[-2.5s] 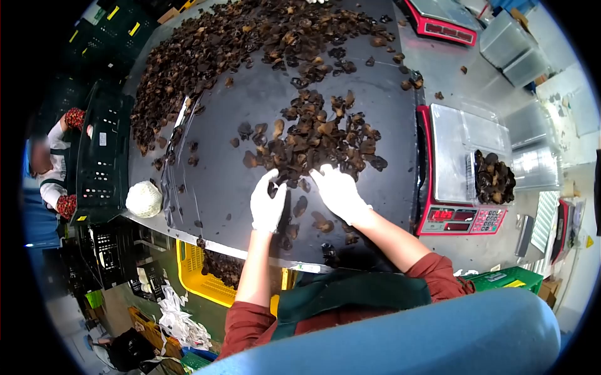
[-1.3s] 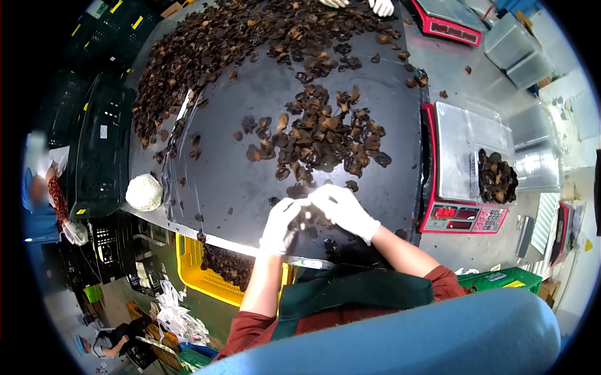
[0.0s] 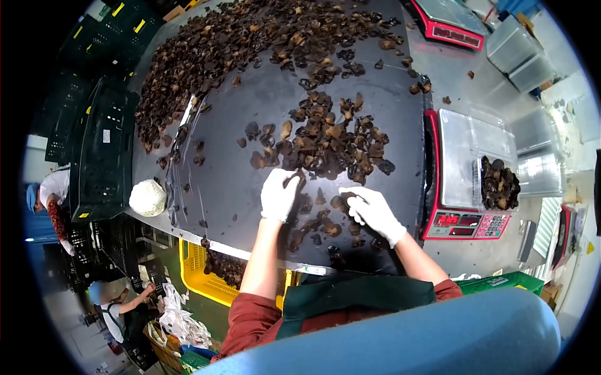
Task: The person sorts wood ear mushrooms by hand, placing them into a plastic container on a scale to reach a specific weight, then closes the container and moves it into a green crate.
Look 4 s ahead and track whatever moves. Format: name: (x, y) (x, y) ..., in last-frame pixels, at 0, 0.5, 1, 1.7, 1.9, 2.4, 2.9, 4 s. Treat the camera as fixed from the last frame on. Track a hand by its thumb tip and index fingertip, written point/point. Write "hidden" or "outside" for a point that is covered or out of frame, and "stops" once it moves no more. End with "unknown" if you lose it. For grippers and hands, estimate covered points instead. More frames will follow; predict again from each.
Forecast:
handful of wood ear mushrooms: (347, 197) (359, 208) (359, 237) (489, 197) (505, 187) hidden hidden hidden
left hand: (298, 180)/(295, 175) (314, 208)/(313, 199) (368, 237)/(367, 227) (327, 188)/(316, 160) (324, 205)/(319, 182) (316, 220)/(315, 210) (316, 234)/(318, 226) (301, 194)/(305, 189)
right hand: (349, 202)/(340, 194) (349, 213)/(350, 207) (347, 232)/(342, 223) (499, 186)/(494, 181) (499, 183)/(507, 174) (498, 190)/(499, 184) (352, 203)/(356, 177) (358, 179)/(357, 180)

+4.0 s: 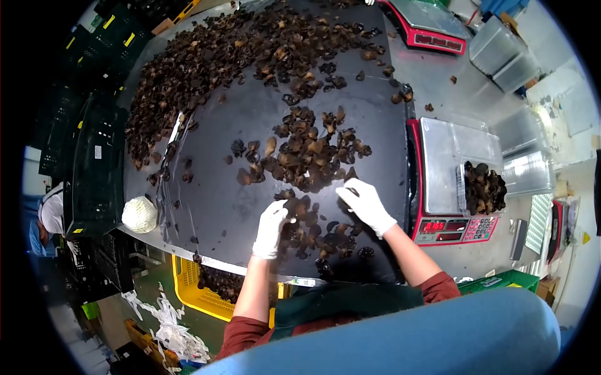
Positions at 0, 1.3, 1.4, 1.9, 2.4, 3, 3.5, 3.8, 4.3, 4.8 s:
clear plastic clamshell container: (480, 178) (480, 178) (480, 178) (480, 178) (480, 178) (491, 183) (507, 191) (486, 182) (490, 194) (467, 213)
handful of wood ear mushrooms: (351, 192) (349, 216) (360, 219) (368, 234) (483, 224) hidden hidden hidden hidden hidden
left hand: (286, 209)/(290, 203) (325, 182)/(319, 175) (327, 182)/(320, 178) (359, 223)/(362, 216) (410, 197)/(419, 191) (481, 178)/(481, 158) (386, 206)/(398, 206) (353, 205)/(353, 190) (454, 196)/(456, 205) (438, 219)/(440, 211)
right hand: (341, 192)/(340, 193) (346, 210)/(338, 205) (358, 211)/(346, 207) (380, 221)/(362, 220) (490, 216)/(484, 206) (512, 189)/(515, 179) (448, 242)/(452, 219) (515, 159)/(513, 152) (516, 203)/(514, 192) (480, 245)/(484, 233)

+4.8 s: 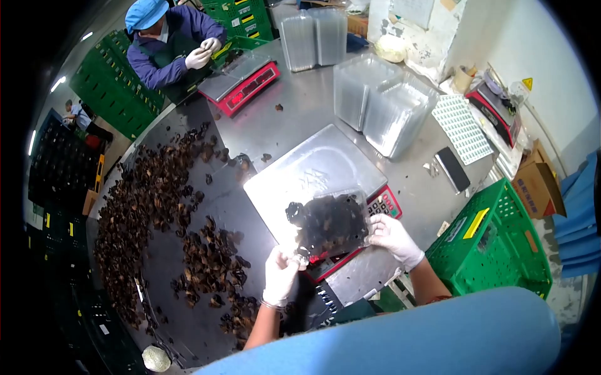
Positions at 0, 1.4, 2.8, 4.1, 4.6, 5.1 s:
clear plastic clamshell container: (331, 225) (305, 222) (297, 212) (294, 208) (308, 201) (310, 211)
left hand: (298, 256)/(294, 249) (308, 257)/(262, 220) (305, 242)/(266, 214) (224, 307)/(223, 303) (218, 331)/(192, 318) (285, 254)/(287, 246)
right hand: (369, 239)/(366, 224) (336, 241)/(329, 210) (303, 180)/(312, 171) (329, 186)/(326, 182) (314, 147)/(312, 142) (350, 209)/(347, 197)

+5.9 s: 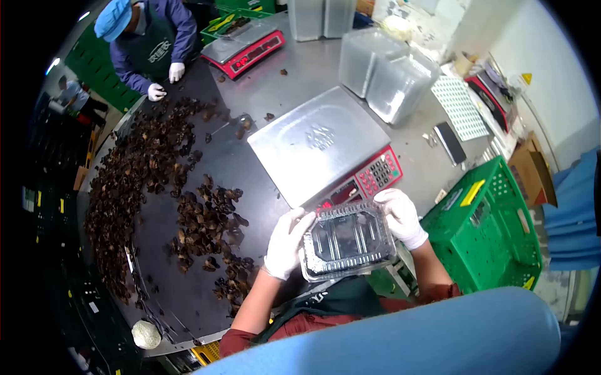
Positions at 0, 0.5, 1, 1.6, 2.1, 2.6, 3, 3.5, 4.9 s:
clear plastic clamshell container: (347, 242) (394, 230) (488, 231) hidden hidden hidden hidden hidden hidden
clear plastic clamshell container: hidden hidden hidden hidden hidden hidden hidden (398, 66) (337, 137)
left hand: (304, 236)/(313, 215) (370, 270)/(370, 236) (347, 251)/(349, 234) (294, 257)/(294, 244) (253, 286)/(250, 277) (255, 274)/(252, 267) (251, 276)/(246, 269) (252, 275)/(248, 267) (206, 276)/(189, 280)
right hand: (385, 211)/(385, 210) (428, 249)/(434, 215) (504, 240)/(501, 239) (497, 174)/(499, 169) (441, 142)/(455, 134) (439, 149)/(449, 139) (447, 116)/(464, 102) (415, 88)/(412, 83) (332, 200)/(330, 181)

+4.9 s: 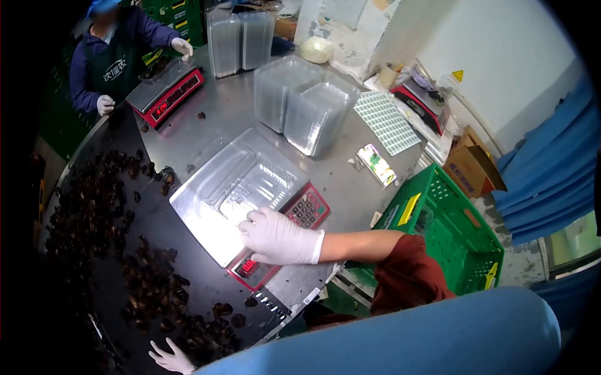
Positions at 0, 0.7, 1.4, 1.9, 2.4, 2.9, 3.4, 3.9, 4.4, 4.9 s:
clear plastic clamshell container: (254, 185) (241, 192) stops
handful of wood ear mushrooms: hidden hidden (203, 305) (214, 290) (208, 280) (193, 289) (210, 290) (212, 318) (206, 310) (234, 208)
left hand: (166, 338)/(153, 343) (176, 336)/(163, 328) (175, 313)/(169, 308) (175, 300)/(157, 287) (168, 326)/(153, 317) (158, 322)/(154, 322) (155, 293)/(156, 291) (187, 319)/(189, 317) (207, 319)/(185, 307) (169, 330)/(164, 319)
right hand: (256, 256)/(249, 238) (232, 326)/(221, 319) (198, 311)/(188, 306) (195, 286)/(192, 289) (182, 280)/(186, 279) (182, 295)/(182, 289) (194, 295)/(187, 289) (197, 310)/(194, 311) (201, 317)/(194, 309) (224, 234)/(216, 223)

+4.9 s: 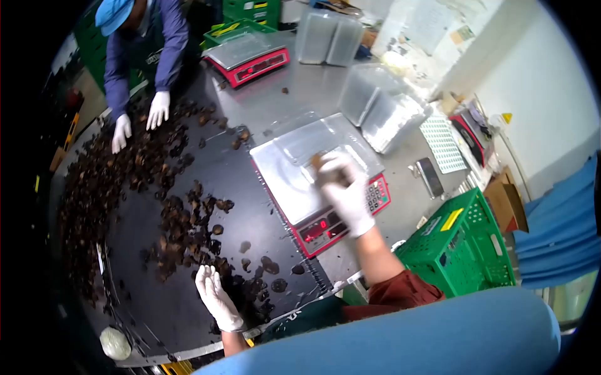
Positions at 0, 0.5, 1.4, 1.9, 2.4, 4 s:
handful of wood ear mushrooms: hidden hidden (249, 270) (225, 269) (215, 250) (243, 272)
left hand: (206, 278)/(203, 265) (207, 289)/(196, 278) (228, 294)/(221, 291) (210, 274)/(208, 269) (206, 273)/(201, 270) (251, 284)/(229, 263)
right hand: (324, 186)/(323, 173) (355, 153)/(351, 143) (244, 275)/(244, 267) (229, 270)/(220, 265) (211, 256)/(215, 247) (241, 261)/(235, 258)

